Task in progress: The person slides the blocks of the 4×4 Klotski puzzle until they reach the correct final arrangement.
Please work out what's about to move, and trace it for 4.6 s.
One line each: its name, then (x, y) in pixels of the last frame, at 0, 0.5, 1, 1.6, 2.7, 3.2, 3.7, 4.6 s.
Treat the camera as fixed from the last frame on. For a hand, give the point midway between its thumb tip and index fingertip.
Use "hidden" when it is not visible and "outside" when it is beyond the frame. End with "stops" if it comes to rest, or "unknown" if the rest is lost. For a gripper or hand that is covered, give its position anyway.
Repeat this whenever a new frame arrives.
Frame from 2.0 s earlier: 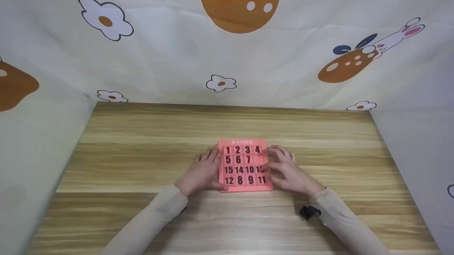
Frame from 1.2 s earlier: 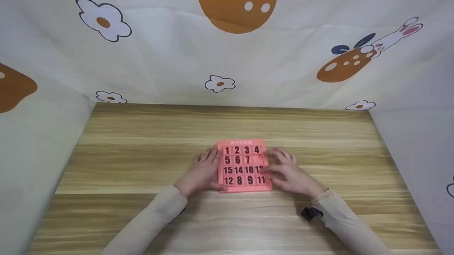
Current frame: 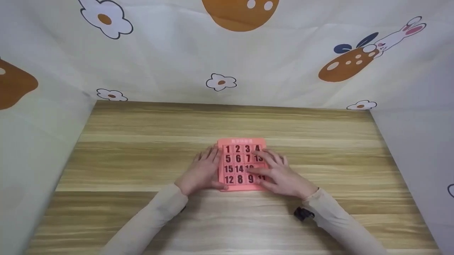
pink number 10 tile: (250, 169) (260, 168) (260, 168) (260, 168) (260, 168) (260, 168) (261, 179) (262, 179)
pink number 9 tile: (250, 179) (250, 179) (242, 168) stops
pink number 8 tile: (240, 179) (240, 179) (240, 179) (251, 179) (251, 168) (258, 168) stops
pink number 14 tile: (239, 169) (239, 169) (239, 169) (240, 175) (240, 180) stops
pink number 11 tile: (262, 178) (262, 178) (262, 178) (262, 178) (262, 178) (254, 179) stops
right hand: (251, 177) (255, 187) (243, 189) (242, 183) (252, 181) (260, 185) (261, 181) (258, 169)

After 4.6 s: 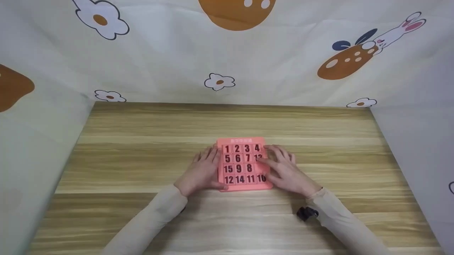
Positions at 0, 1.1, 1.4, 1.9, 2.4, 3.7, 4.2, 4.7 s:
pink number 13 tile: (258, 158) (258, 158) (258, 158) (248, 159) (258, 158) stops
pink number 7 tile: (248, 158) (248, 158) (249, 168) (249, 168) (249, 168) (248, 158) stops
pink number 15 tile: (228, 169) (228, 169) (228, 169) (228, 169) (228, 169) (228, 169) (228, 169) (239, 169)
right hand: (258, 169) (248, 168) (252, 174) (249, 170) (254, 168) (248, 168) (245, 172) (240, 175)

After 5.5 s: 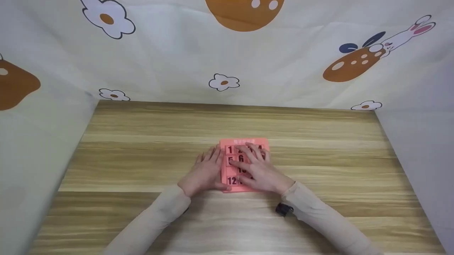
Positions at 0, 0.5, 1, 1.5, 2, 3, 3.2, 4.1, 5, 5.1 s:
pink number 13 tile: (261, 159) (261, 159) (261, 159) (261, 159) (251, 159) (251, 159) (251, 160) (252, 169) stops
pink number 9 tile: hidden hidden (252, 169) (252, 169) (252, 169) (262, 169) stops
pink number 7 tile: (251, 159) (251, 159) (251, 159) (241, 160) (241, 160) (241, 160) (241, 160) (251, 159) hidden hidden
right hand: (230, 173) (236, 171) (250, 167) (246, 166) (255, 169) (257, 170) (252, 170) (249, 166) (232, 177) (232, 171)

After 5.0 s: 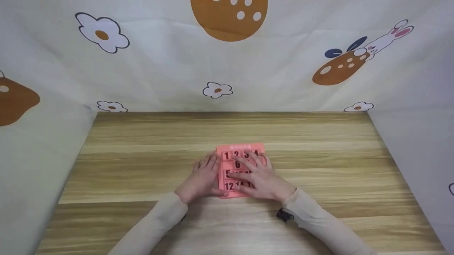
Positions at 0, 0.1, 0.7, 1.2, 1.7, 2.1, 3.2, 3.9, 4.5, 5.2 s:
pink number 13 tile: (249, 174) (249, 174) (249, 174) (249, 174) (249, 174) (249, 174) (249, 174) (249, 174) (237, 175) (235, 181)
pink number 9 tile: (259, 173) (259, 173) (259, 173) (259, 173) (259, 173) (259, 173) (259, 173) (259, 173) (259, 173) (248, 174)
pink number 15 tile: (238, 174) (238, 174) (238, 174) (238, 174) (238, 174) (238, 174) (238, 175) (229, 175) stops
right hand: (229, 182) (229, 177) (245, 166) (259, 170) (259, 178) (257, 181) (241, 185) (234, 187) (245, 185) (256, 185)

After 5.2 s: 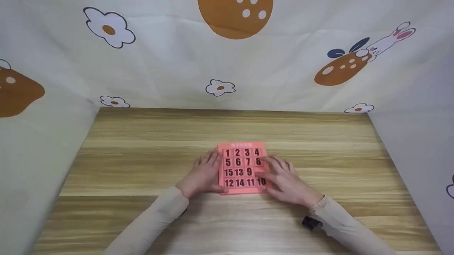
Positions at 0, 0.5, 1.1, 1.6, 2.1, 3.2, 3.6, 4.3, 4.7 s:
pink number 10 tile: (261, 182) (261, 181) (248, 167) stops
pink number 9 tile: (249, 171) (249, 172) (249, 172) (249, 172) (249, 172) (249, 172) (239, 172) stops
pink number 14 tile: (240, 183) (240, 183) (240, 183) (240, 183) (240, 183) (251, 182) stops
pink number 11 tile: (250, 183) (250, 183) (252, 182) (257, 182) (261, 182) (261, 182) (261, 182) (262, 182) (260, 171)
right hand: (256, 183) (260, 192) (252, 190) (246, 188) (244, 191) (246, 184) (243, 183) (258, 188) (263, 184)

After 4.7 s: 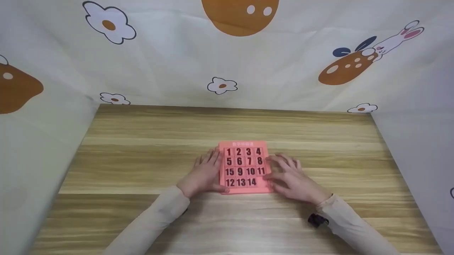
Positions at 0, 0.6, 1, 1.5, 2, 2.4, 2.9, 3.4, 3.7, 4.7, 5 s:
pink number 13 tile: (241, 182) (241, 182) (241, 182) (251, 182) hidden hidden hidden (252, 182) stops
pink number 9 tile: (240, 171) (240, 171) (240, 171) (240, 171) (240, 171) (240, 171) (240, 171) (240, 172) (230, 172) stops
pink number 14 tile: (252, 182) (253, 182) (262, 181) stops
pink number 11 tile: (261, 171) (261, 170) (261, 170) (261, 170) hidden hidden hidden hidden hidden (260, 171) (250, 171)
pink number 15 tile: (230, 171) (230, 171) (230, 171) (230, 171) (230, 171) (230, 172) (230, 175) (230, 183) stops
pink number 12 tile: (230, 183) (230, 183) (230, 183) (230, 183) (240, 182) stops
right hand: (264, 184) (255, 189) (246, 191) (248, 186) (240, 191) (229, 185) (230, 182) (239, 182) (236, 181) (261, 177) (256, 181)

